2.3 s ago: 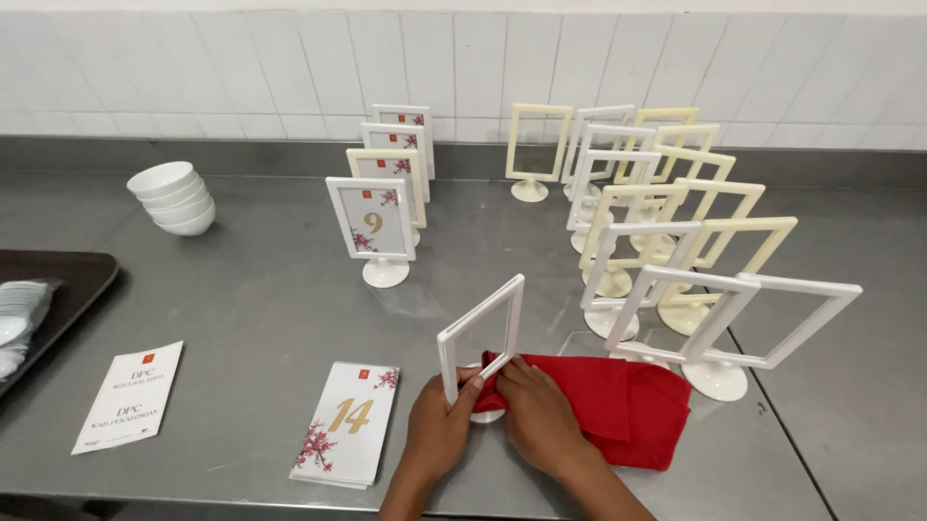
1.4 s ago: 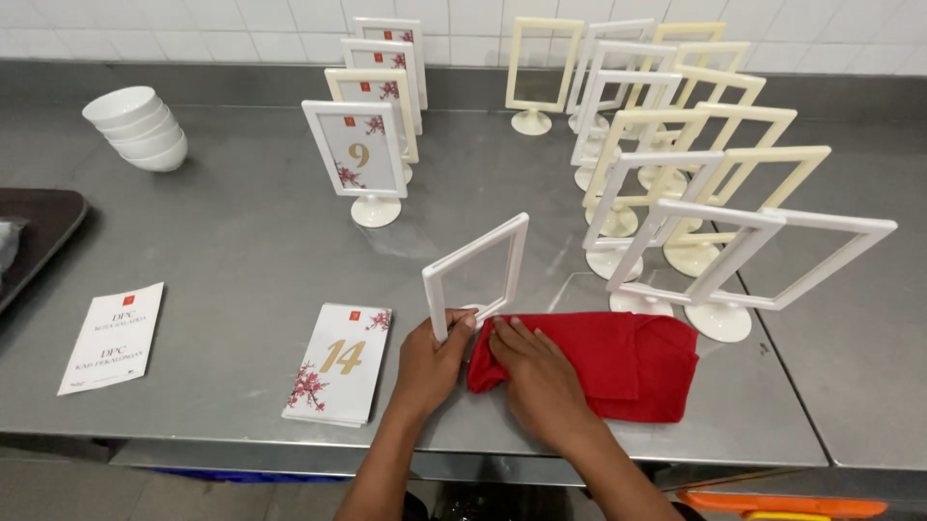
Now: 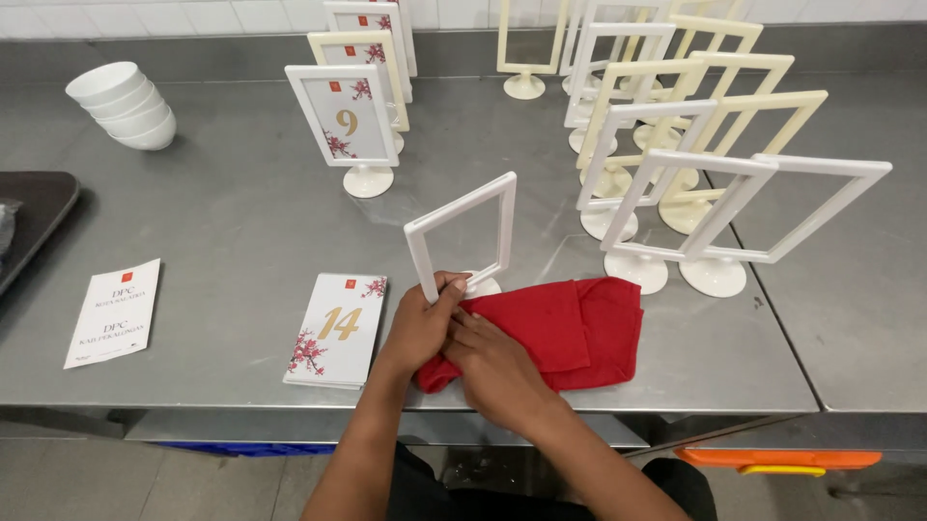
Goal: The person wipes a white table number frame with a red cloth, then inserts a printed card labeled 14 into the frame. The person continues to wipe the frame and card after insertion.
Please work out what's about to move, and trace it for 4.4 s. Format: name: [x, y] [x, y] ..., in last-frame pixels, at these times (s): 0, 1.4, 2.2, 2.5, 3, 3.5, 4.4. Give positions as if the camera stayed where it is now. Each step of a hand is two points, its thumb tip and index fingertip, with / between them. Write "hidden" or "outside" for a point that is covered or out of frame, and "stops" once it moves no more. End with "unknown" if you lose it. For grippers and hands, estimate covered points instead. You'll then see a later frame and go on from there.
red cloth: [547, 333] [596, 320] [634, 317] [595, 311] [588, 328] [561, 326] [599, 330]
left hand: [458, 283]/[473, 283] [467, 281]/[474, 285] [472, 263]/[475, 272] [474, 254]/[472, 253] [468, 255]/[475, 251] [472, 264]/[479, 265] [476, 258]/[482, 256]
right hand: [473, 366]/[435, 339] [528, 287]/[520, 275] [611, 292]/[618, 276] [503, 302]/[480, 272] [508, 330]/[481, 306] [500, 360]/[454, 332] [524, 337]/[489, 307]

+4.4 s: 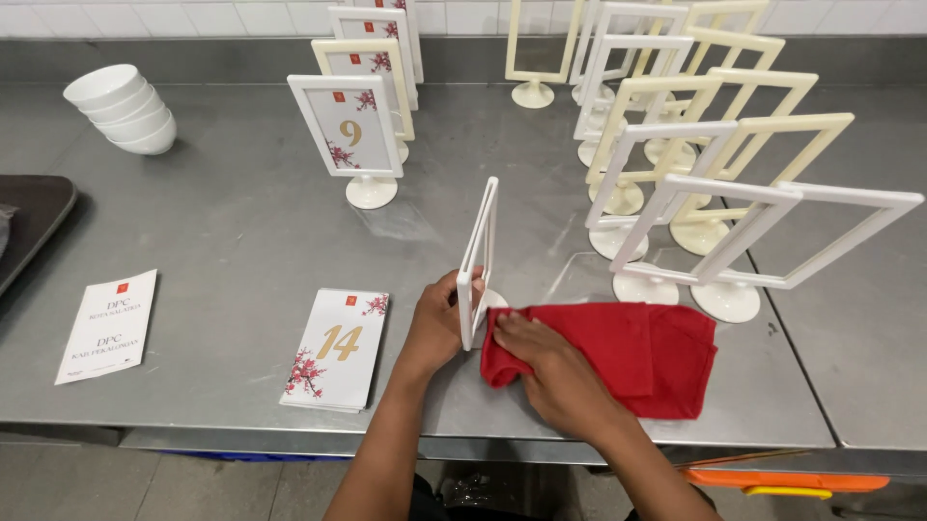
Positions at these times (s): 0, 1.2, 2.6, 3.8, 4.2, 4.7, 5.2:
white table number frame: [479, 268] [485, 244] [490, 250] [479, 271] [479, 273] [475, 269] [485, 278]
red cloth: [608, 356] [539, 349] [549, 358] [779, 360] [691, 368] [690, 369] [642, 353]
left hand: [482, 278]/[488, 273] [470, 283]/[461, 255] [485, 290]/[479, 257] [488, 290]/[499, 294] [413, 298]/[427, 263] [476, 310]/[481, 282] [484, 307]/[495, 297]
right hand: [530, 360]/[494, 328] [496, 330]/[492, 303] [482, 330]/[487, 328] [758, 360]/[766, 358] [617, 377]/[611, 336] [617, 376]/[609, 333] [607, 336]/[603, 325]

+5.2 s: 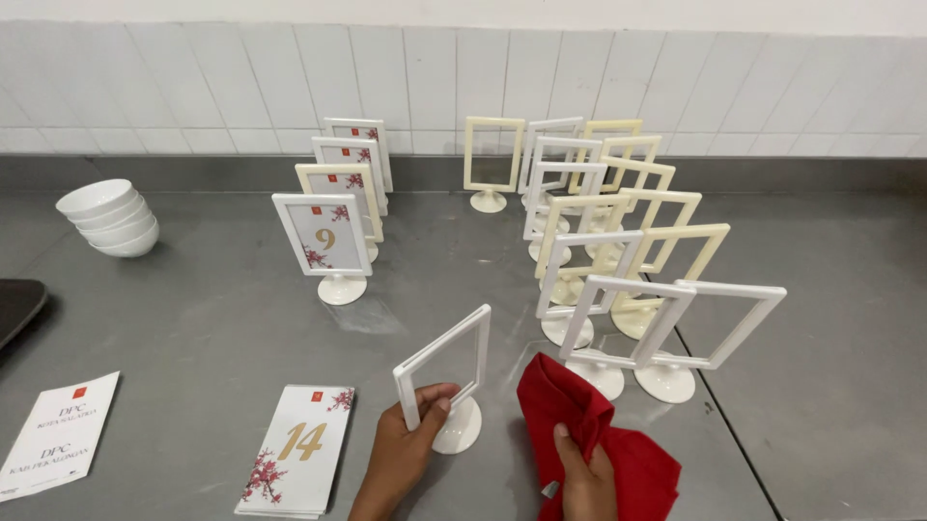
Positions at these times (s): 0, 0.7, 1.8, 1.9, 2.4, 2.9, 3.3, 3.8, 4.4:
white table number frame: [446, 373] [455, 383] [454, 387] [436, 390] [439, 389] [449, 386] [448, 382] stops
red cloth: [594, 441] [539, 400] [441, 371] [472, 352] [474, 352] [448, 368] [499, 339] [502, 376] [682, 443]
left hand: [445, 402]/[457, 391] [450, 411]/[461, 401] [439, 425]/[454, 409] [436, 427]/[463, 401] [438, 419]/[456, 397] [430, 439]/[441, 441] [444, 412]/[461, 392] stops
right hand: [561, 426]/[558, 415] [517, 381]/[507, 394] [410, 431]/[378, 353] [437, 387]/[431, 321] [451, 392]/[433, 326] [421, 414]/[408, 346] [498, 344]/[479, 329] [503, 372]/[486, 365] [703, 453]/[716, 454]

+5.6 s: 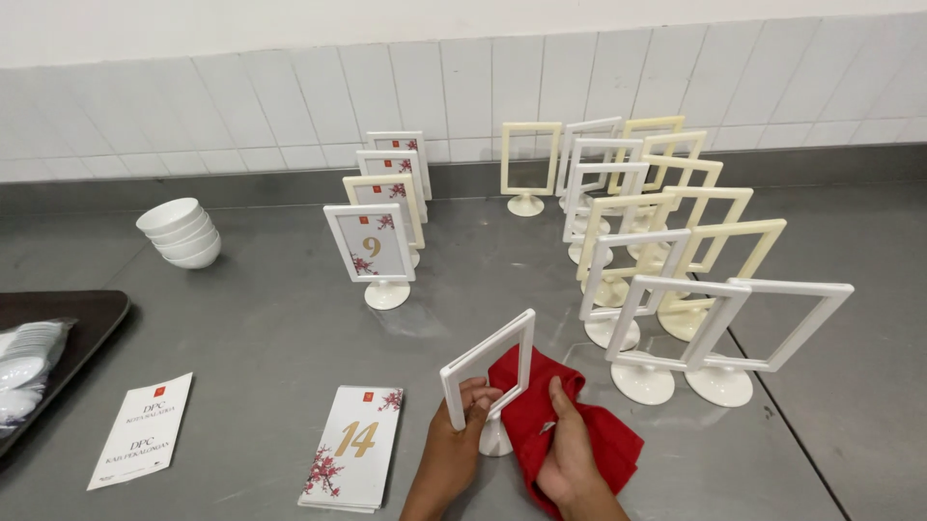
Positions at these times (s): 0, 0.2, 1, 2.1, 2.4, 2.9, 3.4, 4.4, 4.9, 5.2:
white table number frame: [490, 376] [487, 377] [482, 377] [481, 376] [483, 376] [485, 377] [485, 374] [490, 369] [483, 364] [483, 358]
red cloth: [565, 427] [570, 431] [555, 412] [566, 422] [557, 406] [551, 407] [562, 429] [524, 445] [517, 450] [534, 450]
left hand: [483, 397]/[499, 396] [486, 402]/[502, 399] [485, 400]/[501, 397] [484, 400]/[502, 397] [482, 398]/[498, 396] [498, 406]/[500, 398] [497, 404]/[500, 400] [485, 395]/[499, 387] [479, 399]/[486, 381] [475, 395]/[487, 381]
right hand: [552, 377]/[524, 375] [558, 391]/[533, 388] [540, 361]/[505, 368] [547, 371]/[521, 380] [535, 358]/[511, 368] [528, 353]/[507, 364] [543, 382]/[523, 379] [514, 424]/[507, 436] [504, 413]/[485, 406] [531, 416]/[508, 410]

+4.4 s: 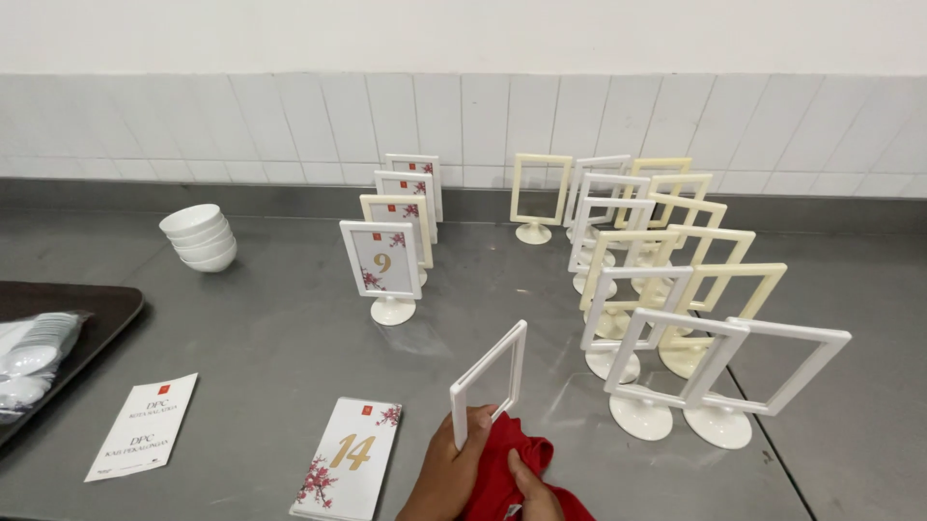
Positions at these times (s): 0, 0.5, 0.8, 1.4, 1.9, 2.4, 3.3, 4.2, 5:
white table number frame: [490, 388] [483, 383] [484, 378] [487, 371] [485, 374] [501, 369] [508, 380] [497, 390] [501, 377]
red cloth: [519, 470] [511, 473] [528, 475] [542, 478] [626, 486] [661, 512] [590, 468] [507, 368] [599, 475]
left hand: [483, 414]/[497, 408] [476, 418]/[485, 401] [473, 414]/[486, 401] [501, 412]/[488, 399] [462, 424]/[476, 383] [497, 407]/[486, 404] [506, 416]/[507, 392] [486, 420]/[491, 437] [503, 422]/[503, 396]
right hand: [510, 448]/[502, 459] [501, 435]/[482, 426] [528, 439]/[504, 432] [543, 451]/[522, 459] [648, 485]/[650, 479] [687, 481]/[658, 465] [576, 426]/[559, 418] [476, 412]/[485, 347] [626, 489]/[615, 481]

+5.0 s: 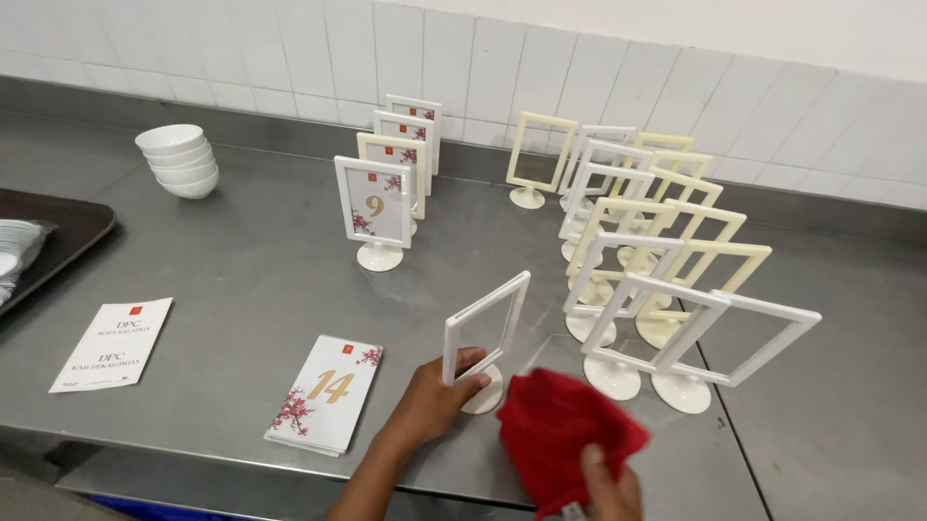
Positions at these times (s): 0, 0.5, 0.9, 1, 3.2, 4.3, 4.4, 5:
white table number frame: [485, 336] [476, 318] [485, 317] [502, 320] [472, 450] [487, 331] stops
red cloth: [568, 434] [640, 445] [705, 455] [723, 457] [571, 471] [541, 419] [536, 415] [565, 385]
left hand: [484, 378]/[484, 354] [475, 366]/[461, 355] [481, 364]/[436, 319] [478, 368]/[441, 323] [440, 487]/[448, 466] [464, 370]/[471, 363] stops

